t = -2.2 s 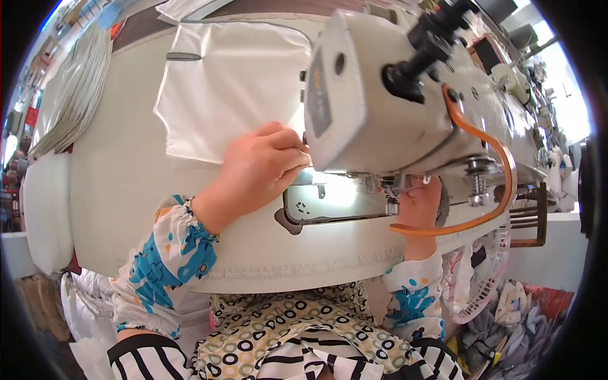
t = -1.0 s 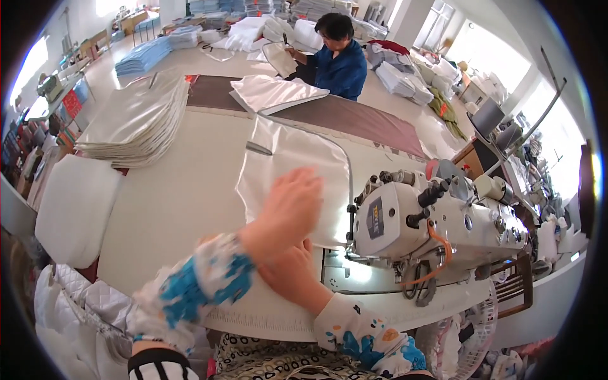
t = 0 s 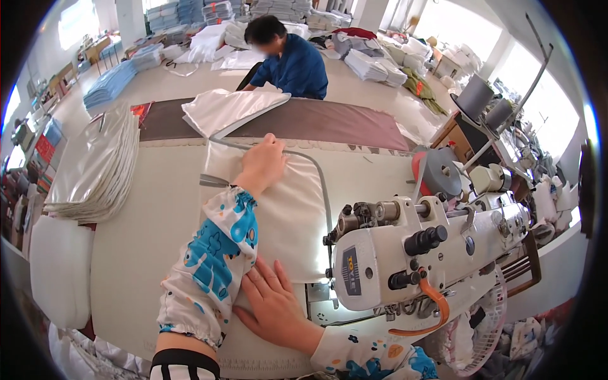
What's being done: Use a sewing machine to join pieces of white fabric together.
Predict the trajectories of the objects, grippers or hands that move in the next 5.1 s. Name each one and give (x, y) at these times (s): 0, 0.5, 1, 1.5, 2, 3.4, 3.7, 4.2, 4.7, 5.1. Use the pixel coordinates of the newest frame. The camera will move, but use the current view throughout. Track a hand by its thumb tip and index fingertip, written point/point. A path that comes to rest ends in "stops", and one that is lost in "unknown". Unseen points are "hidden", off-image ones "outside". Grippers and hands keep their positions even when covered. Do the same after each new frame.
white satin fabric panel with grey tab: (277, 214) (264, 230) (257, 220) (263, 219) stops
white satin fabric panel with grey tab: (90, 159) (90, 159) (90, 159) (90, 159) (90, 159) (90, 159) (82, 159) (73, 133) (235, 348) (263, 368)
thin white padding sheet: (61, 271) (61, 271) (61, 271) (61, 271) (52, 272) (214, 327) (213, 325) (210, 326) (310, 311) (321, 313)
left hand: (285, 159)/(280, 152) (232, 181)/(227, 173) (216, 232)/(200, 242) (198, 211)/(194, 218) (71, 266)/(50, 266) (146, 248)/(145, 247) (97, 174)/(87, 165) (53, 161)/(54, 167) outside (301, 321)/(299, 314)
right hand: (236, 309)/(243, 274) (233, 309)/(237, 271) (238, 307)/(241, 269) (248, 304)/(244, 277) (256, 314)/(249, 301) (286, 354)/(285, 341) (286, 351)/(286, 339) (281, 355)/(284, 339) (312, 358)/(304, 346) (315, 364)/(310, 356)

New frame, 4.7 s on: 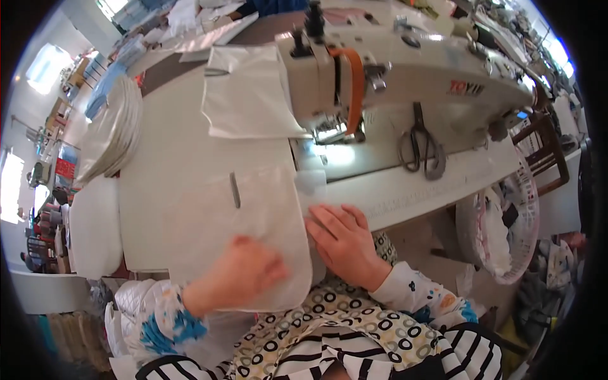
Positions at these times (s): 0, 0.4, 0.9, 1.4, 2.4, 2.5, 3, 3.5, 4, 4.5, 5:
white satin fabric panel with grey tab: (242, 233) (273, 254) (275, 252) (277, 249) (280, 227) (280, 226) (280, 222) (282, 218) (260, 202) (264, 202) (263, 193)
thin white padding sheet: (312, 185) (325, 186) hidden hidden hidden hidden hidden hidden hidden hidden hidden
left hand: (280, 273)/(272, 267) (300, 192)/(297, 186) (307, 185)/(301, 180) (307, 181)/(297, 179) (296, 159)/(309, 152) (294, 158)/(308, 151) (293, 155)/(309, 145) (294, 154)/(309, 146) (314, 243)/(327, 207) (300, 264)/(326, 237) (315, 250)/(330, 225)
right hand: (322, 239)/(308, 222) (325, 246)/(317, 234) (317, 215)/(318, 187) (327, 214)/(322, 180) (327, 181)/(324, 159) (326, 179)/(324, 160) (359, 142)/(363, 130) (362, 129)/(361, 121) (356, 237)/(350, 232) (347, 251)/(334, 246) (343, 176)/(326, 168)

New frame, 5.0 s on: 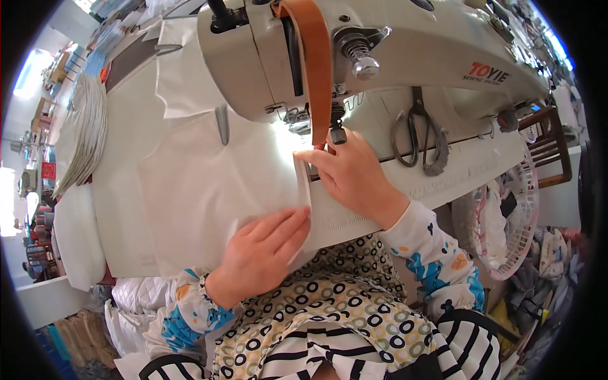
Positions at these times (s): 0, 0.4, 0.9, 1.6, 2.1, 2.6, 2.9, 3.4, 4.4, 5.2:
white satin fabric panel with grey tab: (225, 190) (224, 164) (213, 164) (199, 139) (198, 137) (197, 139) (197, 145) (206, 159) (235, 166) (219, 148)
left hand: (291, 251)/(306, 223) (280, 207)/(300, 181) (281, 206)/(301, 183) (267, 171)/(282, 153) (259, 179)/(282, 161) (256, 175)/(282, 153) (270, 169)/(290, 145) (272, 179)/(290, 152) (290, 194)/(295, 157) (290, 162)/(283, 161)
right hand: (322, 163)/(299, 155) (328, 176)/(308, 166) (323, 210)/(303, 201) (317, 172)/(299, 165) (320, 164)/(297, 153) (304, 195)/(293, 182) (247, 265)/(220, 241) (265, 277)/(250, 265) (314, 254)/(299, 246) (311, 199)/(290, 188)

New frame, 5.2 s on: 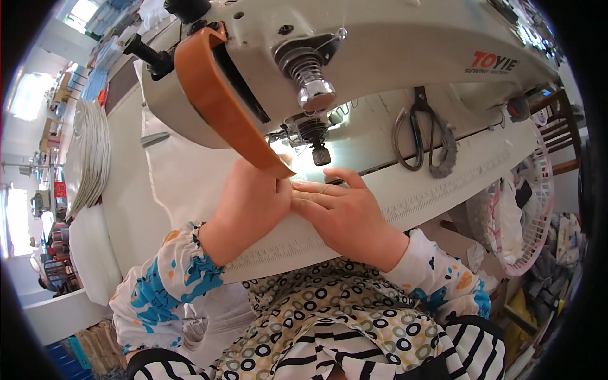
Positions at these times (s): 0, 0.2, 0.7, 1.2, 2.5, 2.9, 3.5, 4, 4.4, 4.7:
white satin fabric panel with grey tab: (199, 180) (196, 177) (198, 176) (201, 164) (189, 112) (180, 94) stops
white satin fabric panel with grey tab: (85, 155) (85, 155) (85, 155) (85, 155) (85, 155) (85, 155) (85, 155) (82, 157) (57, 142) (219, 236)
thin white padding sheet: (93, 252) (93, 252) (93, 252) (93, 252) (93, 252) (93, 252) (90, 253) (191, 245) (209, 231) (275, 183)
left hand: (287, 174)/(281, 173) (282, 172)/(274, 173) (283, 191)/(292, 183) (280, 194)/(289, 181) (273, 156)/(275, 147) (119, 201)/(104, 198) (95, 252)/(101, 253) (88, 153)/(85, 155) (61, 172)/(61, 177) (248, 293)/(242, 290)
right hand: (313, 209)/(289, 201) (311, 200)/(290, 190) (319, 203)/(304, 196) (324, 179)/(305, 172) (349, 139)/(351, 127) (237, 175)/(222, 157) (243, 171)/(230, 152) (261, 251)/(240, 236) (283, 241)/(270, 221) (289, 253)/(275, 238)

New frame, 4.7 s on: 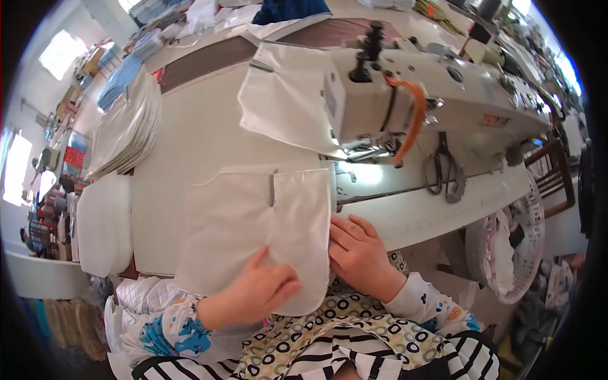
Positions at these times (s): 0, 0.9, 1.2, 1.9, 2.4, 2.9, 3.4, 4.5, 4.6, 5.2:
white satin fabric panel with grey tab: (258, 233) (281, 245) (284, 246) (296, 242) (297, 236) (296, 233) (291, 228) (282, 205) stops
left hand: (291, 282)/(284, 280) (319, 177)/(309, 173) (319, 173)/(308, 168) (331, 169)/(322, 165) (331, 160)/(322, 156) (332, 170)/(332, 153) (344, 190)/(336, 158) (317, 266)/(342, 245) (320, 267)/(340, 247) (334, 264)/(353, 243)
right hand: (329, 254)/(322, 237) (332, 204)/(332, 182) (335, 206)/(333, 184) (349, 197)/(345, 171) (350, 191)/(345, 166) (347, 185)/(345, 169) (392, 154)/(390, 137) (363, 266)/(351, 259) (363, 266)/(351, 259) (369, 188)/(354, 181)

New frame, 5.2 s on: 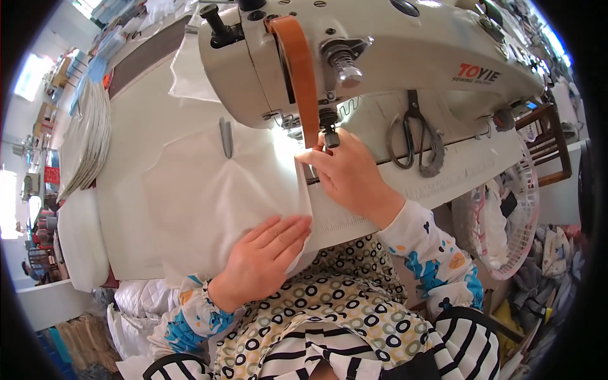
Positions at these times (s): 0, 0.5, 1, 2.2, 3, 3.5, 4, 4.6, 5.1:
white satin fabric panel with grey tab: (228, 195) (209, 173) (193, 151) (188, 154) (203, 162) (216, 172) (219, 172) (207, 165) (196, 154)
left hand: (289, 256)/(306, 232) (281, 210)/(295, 184) (259, 183)/(282, 162) (265, 177)/(285, 156) (264, 182)/(281, 157) (284, 185)/(295, 161) (286, 189)/(292, 167) (286, 177)/(291, 160) (278, 169)/(277, 165)
right hand: (321, 166)/(300, 160) (316, 169)/(314, 165) (315, 181)/(304, 176) (317, 171)/(309, 157) (271, 263)/(254, 246) (300, 265)/(285, 254) (315, 249)/(301, 241) (316, 220)/(299, 206) (307, 199)/(294, 179)

